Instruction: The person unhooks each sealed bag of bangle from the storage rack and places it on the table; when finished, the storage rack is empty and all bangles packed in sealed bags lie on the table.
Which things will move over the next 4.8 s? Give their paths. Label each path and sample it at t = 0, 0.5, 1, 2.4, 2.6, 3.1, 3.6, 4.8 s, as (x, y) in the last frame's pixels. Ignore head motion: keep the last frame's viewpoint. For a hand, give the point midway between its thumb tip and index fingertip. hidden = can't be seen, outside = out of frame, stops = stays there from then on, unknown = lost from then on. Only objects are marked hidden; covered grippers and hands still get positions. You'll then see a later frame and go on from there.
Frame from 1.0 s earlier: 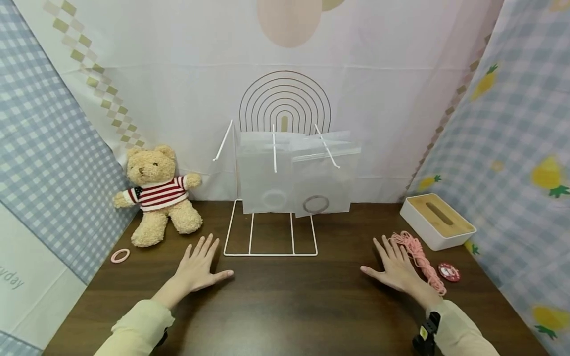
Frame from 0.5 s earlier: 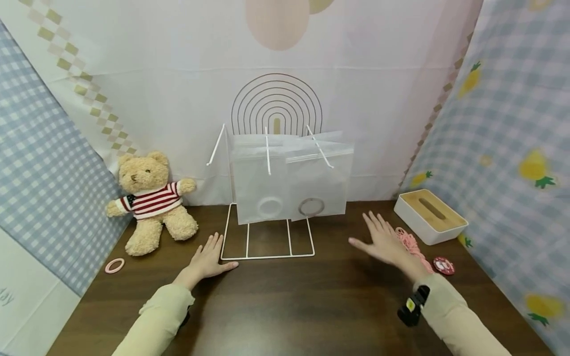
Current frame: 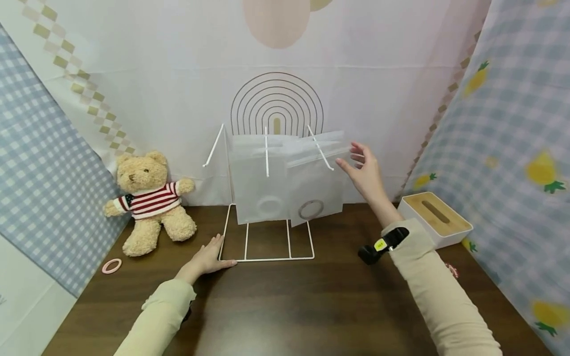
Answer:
sealed bag with brown bangle: (316, 184) (316, 183) (321, 189) (359, 252) (361, 250) (351, 243) (347, 238) (347, 238)
sealed bag with white bangle: hidden hidden (320, 177) (320, 177) (320, 177) (320, 177) (320, 177) (326, 197)
right hand: (345, 153) (351, 153) (354, 162) (386, 206) (379, 206) (368, 206) (362, 176) (351, 168)

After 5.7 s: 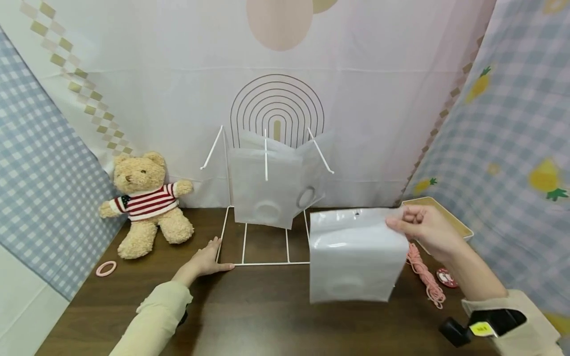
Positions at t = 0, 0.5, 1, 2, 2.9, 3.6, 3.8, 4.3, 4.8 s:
sealed bag with white bangle: (355, 255) (369, 310) (369, 326) (349, 319) stops
sealed bag with brown bangle: (311, 174) (311, 174) (311, 174) (311, 174) (321, 184) (330, 210) (331, 216) (305, 270) (289, 307)
right hand: (393, 225) (387, 268) (388, 298) (348, 171) (349, 157) (367, 180) (372, 190) (342, 240) (318, 265)

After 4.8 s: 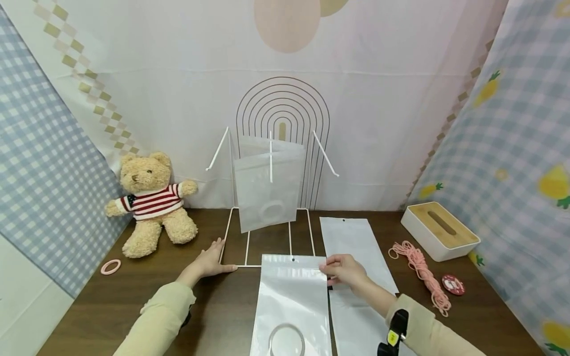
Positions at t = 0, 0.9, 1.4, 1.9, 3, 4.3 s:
sealed bag with white bangle: (269, 191) (269, 191) (269, 191) (269, 191) (275, 215) (197, 298)
right hand: (323, 268) (317, 269) (308, 249) stops

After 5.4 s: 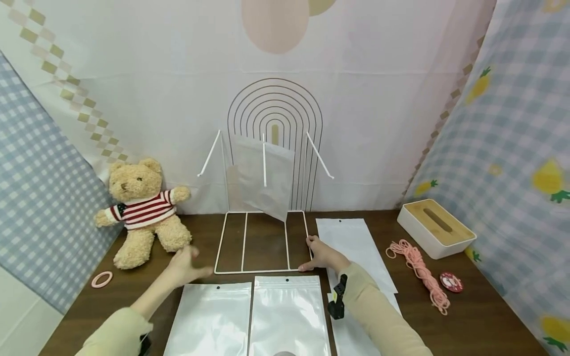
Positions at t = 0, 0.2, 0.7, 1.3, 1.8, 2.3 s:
white sealed bangle bag: (263, 178) (263, 178) (261, 178) (265, 204) (266, 226) (260, 234)

